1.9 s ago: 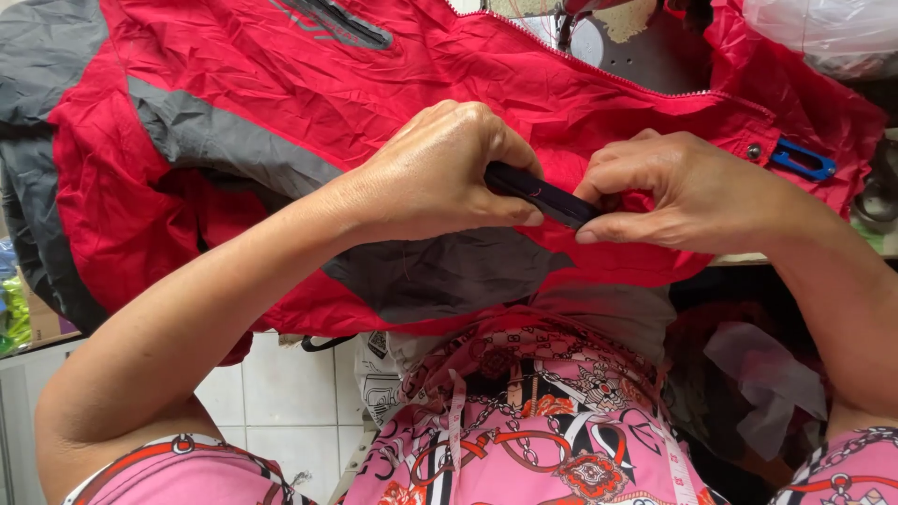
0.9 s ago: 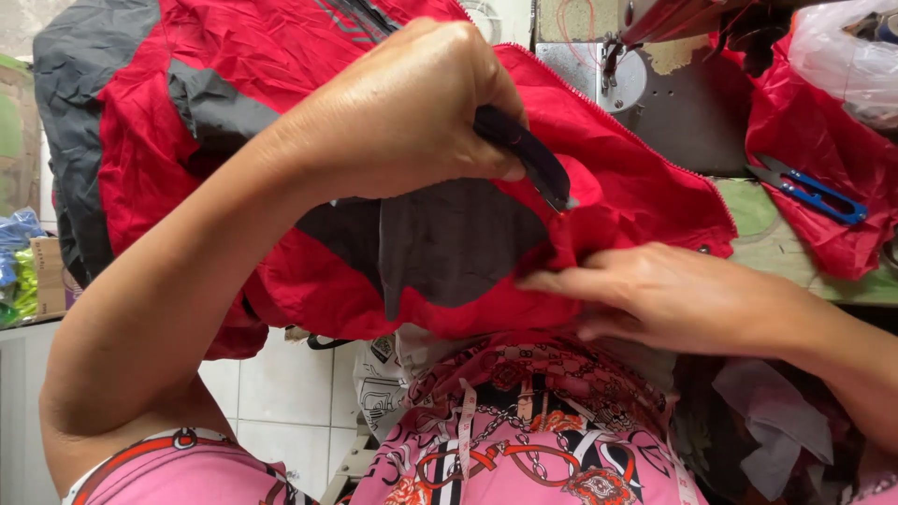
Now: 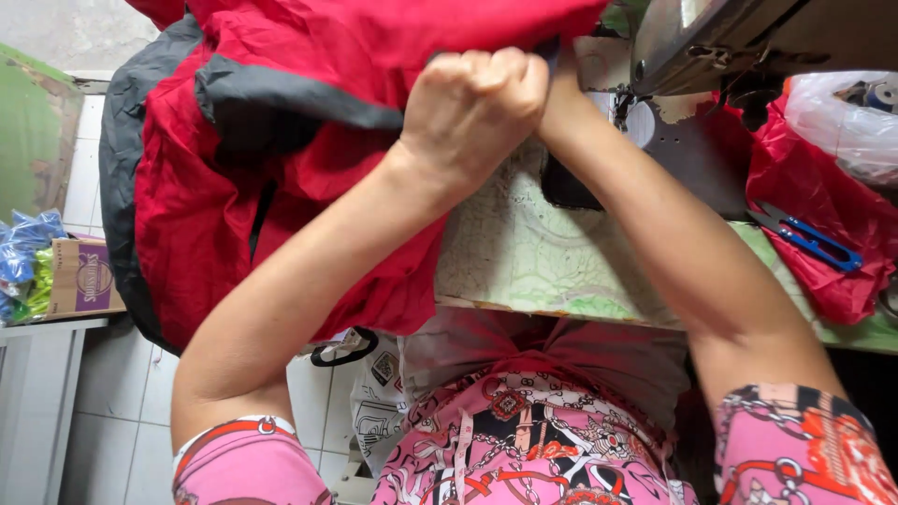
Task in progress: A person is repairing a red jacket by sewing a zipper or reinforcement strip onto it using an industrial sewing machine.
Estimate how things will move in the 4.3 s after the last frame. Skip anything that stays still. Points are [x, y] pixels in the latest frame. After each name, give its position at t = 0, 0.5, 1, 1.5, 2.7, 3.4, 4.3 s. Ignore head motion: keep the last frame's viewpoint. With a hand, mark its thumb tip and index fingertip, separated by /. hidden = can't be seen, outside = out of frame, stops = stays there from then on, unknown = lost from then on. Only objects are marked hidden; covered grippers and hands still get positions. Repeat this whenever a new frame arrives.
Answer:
red and gray jacket: [309, 119] [359, 164] [367, 163] [362, 163] [367, 165] [372, 159] [374, 163]
navy blue zipper strip: hidden hidden [585, 160] [582, 170] [589, 181] [574, 149] [588, 187]
left hand: [514, 72]/[514, 99] [549, 200]/[557, 220] [594, 209]/[587, 212] [574, 201]/[573, 205] [564, 177]/[568, 182] [556, 147]/[552, 150] [574, 194]/[574, 202]
right hand: [534, 166]/[539, 163] [646, 168]/[600, 161] [607, 154]/[607, 148] [617, 192]/[584, 183] [628, 175]/[581, 164] [586, 165]/[583, 151] [602, 162]/[585, 159]

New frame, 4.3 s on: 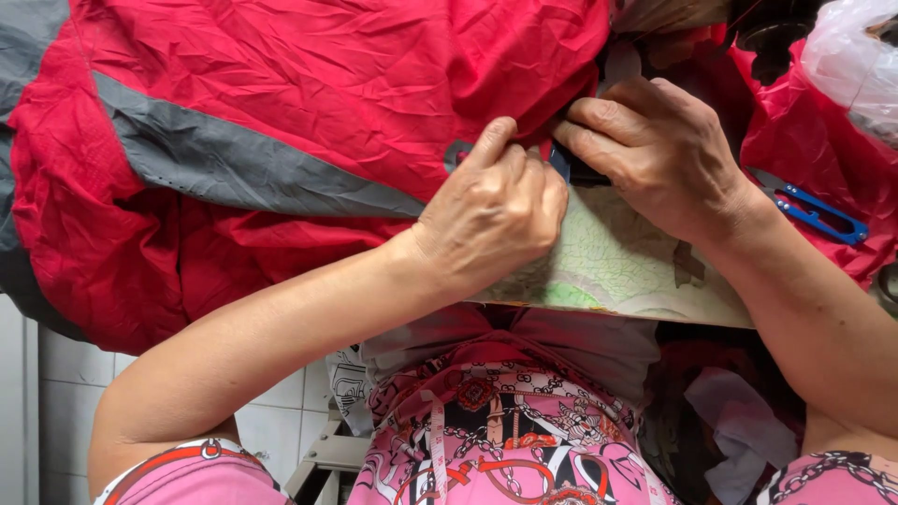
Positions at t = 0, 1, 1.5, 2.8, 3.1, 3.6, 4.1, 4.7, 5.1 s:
red and gray jacket: [281, 133] [281, 124] [290, 122] [310, 110] [320, 100] [294, 102] [272, 111] [274, 108] [287, 96]
navy blue zipper strip: [558, 161] [568, 163] [564, 171] [568, 169] [566, 166] [567, 160] [566, 158] [571, 118] [587, 83]
left hand: [540, 172]/[541, 180] [548, 261]/[529, 191] [536, 257]/[531, 191] [548, 237]/[541, 183] [545, 235]/[548, 177] [545, 228]/[542, 182] [549, 218]/[538, 181] [565, 194]/[556, 160] [577, 152]/[569, 119]
right hand: [577, 128]/[557, 124] [585, 134]/[591, 114] [578, 124]/[584, 118] [752, 178]/[754, 171] unknown

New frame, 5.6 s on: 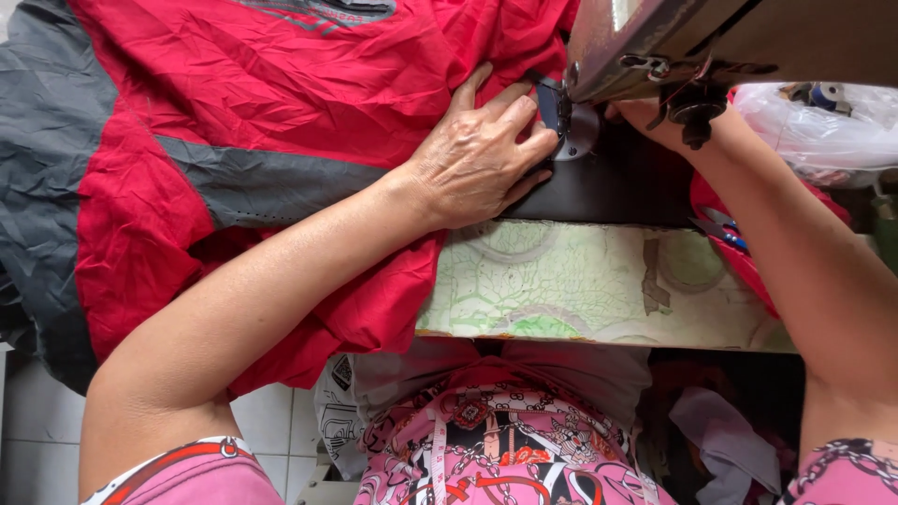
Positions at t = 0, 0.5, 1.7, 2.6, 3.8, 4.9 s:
red and gray jacket: [288, 140] [279, 134] [268, 127] [302, 149] [321, 152] [322, 156]
navy blue zipper strip: [550, 112] [549, 112] [547, 119] [577, 147] [582, 145] [582, 153]
left hand: [552, 165]/[536, 140] [548, 160]/[533, 143] [532, 151]/[526, 140] [555, 173]/[564, 165] stops
right hand: [599, 97]/[598, 77] [606, 101]/[602, 87] [626, 151]/[618, 146] [595, 104]/[594, 115] [626, 140]/[581, 118] [630, 160]/[582, 124]

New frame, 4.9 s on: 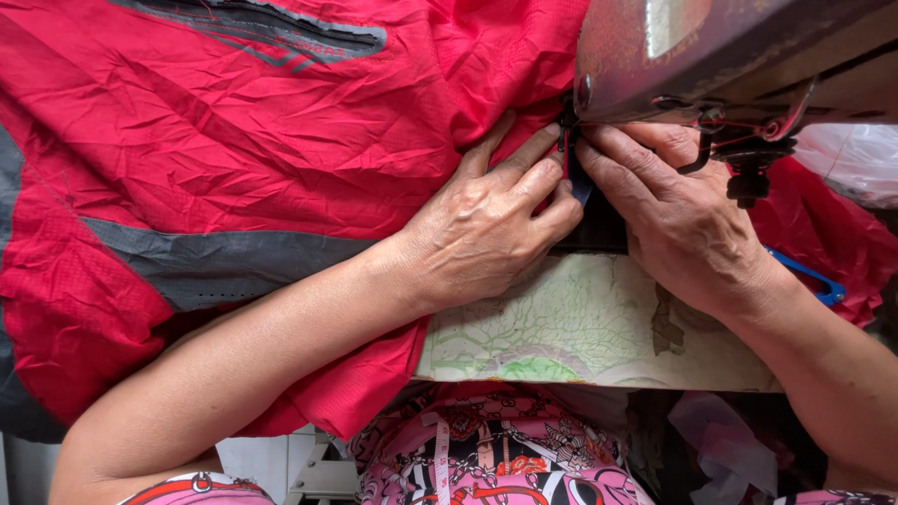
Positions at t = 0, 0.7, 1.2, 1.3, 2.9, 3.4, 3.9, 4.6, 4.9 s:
red and gray jacket: [267, 194] [268, 193] [268, 190] [263, 188] [268, 190] [275, 199] [296, 203] [300, 218] [297, 218]
navy blue zipper strip: [579, 185] [579, 179] [578, 179] [577, 178] [582, 180] [582, 192] [587, 187] [536, 177] [529, 169]
left hand: [552, 216]/[562, 199] [558, 213]/[562, 199] [563, 214]/[558, 201] [564, 216]/[559, 203] [548, 208]/[562, 190] [539, 224]/[545, 214] [537, 224]/[542, 230] [499, 199]/[480, 193] [496, 209]/[488, 193]

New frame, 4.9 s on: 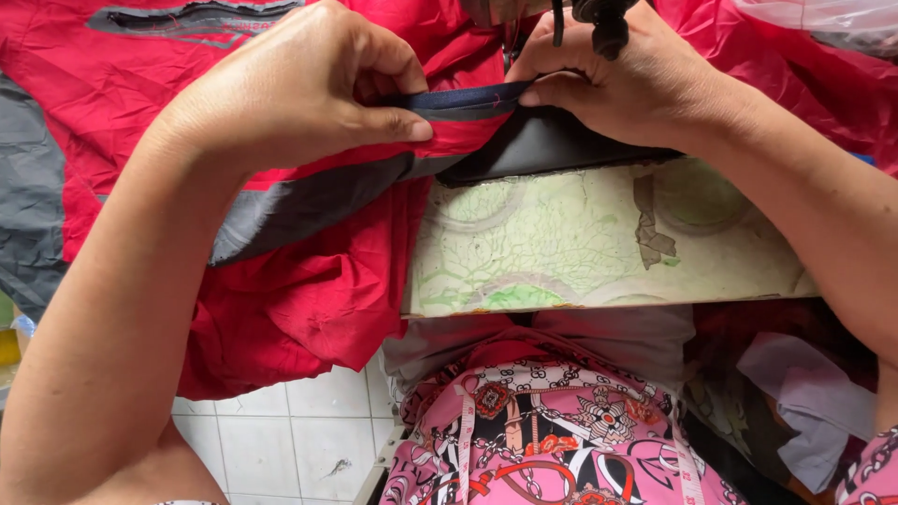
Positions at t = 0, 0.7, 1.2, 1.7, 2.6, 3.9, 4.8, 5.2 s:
red and gray jacket: [253, 175] [254, 178] [245, 188] [243, 186] [239, 180] [236, 164] [239, 165] [243, 168]
navy blue zipper strip: [463, 100] [452, 88] [466, 86] [460, 99] [472, 90] [480, 72] [481, 109] [524, 144]
left hand: [424, 139]/[417, 126] [409, 123]/[402, 91] [395, 70]/[410, 75] [405, 114]/[435, 69] [439, 111]/[436, 106] [461, 93]/[435, 69] [502, 135]/[460, 119] [494, 182]/[488, 187]
right hand: [524, 99]/[513, 87] [512, 102]/[512, 88] [514, 104]/[514, 86] [514, 101]/[512, 82] [522, 101]/[514, 83] [521, 80]/[516, 68] [530, 100]/[519, 97] [561, 115]/[508, 109]

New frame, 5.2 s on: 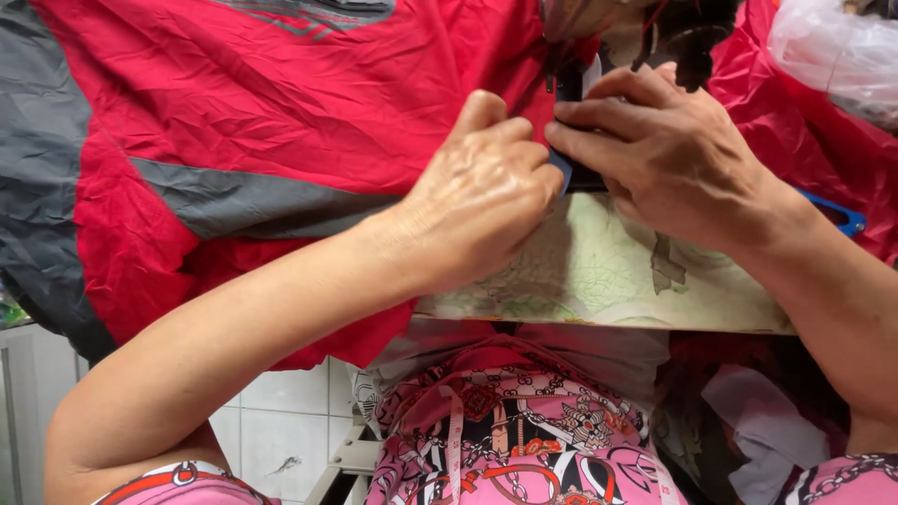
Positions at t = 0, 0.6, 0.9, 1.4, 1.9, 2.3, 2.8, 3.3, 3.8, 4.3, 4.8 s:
red and gray jacket: [281, 147] [267, 137] [276, 135] [276, 134] [273, 133] [278, 128] [279, 130] [268, 134] [267, 149] [297, 171] [299, 158]
navy blue zipper strip: [564, 161] [549, 141] [553, 120] [552, 106] [552, 96] [554, 95] [551, 101] [557, 92] [560, 104] [565, 163] [532, 136]
left hand: [532, 194]/[526, 198] [540, 187]/[526, 126] [541, 179]/[524, 123] [541, 174]/[521, 125] [542, 160]/[523, 115] [545, 151]/[526, 101] [548, 139]/[524, 93] [509, 131]/[482, 140] [516, 181]/[516, 183] [539, 200]/[526, 205] [527, 160]/[507, 140]
right hand: [600, 139]/[552, 126] [608, 159]/[547, 133] [592, 155]/[544, 133] [584, 149]/[546, 132] [600, 133]/[546, 119] [615, 124]/[548, 111] [616, 120]/[550, 97] [630, 129]/[554, 110] [599, 145]/[555, 129] [591, 148]/[556, 145] [569, 130]/[570, 123]

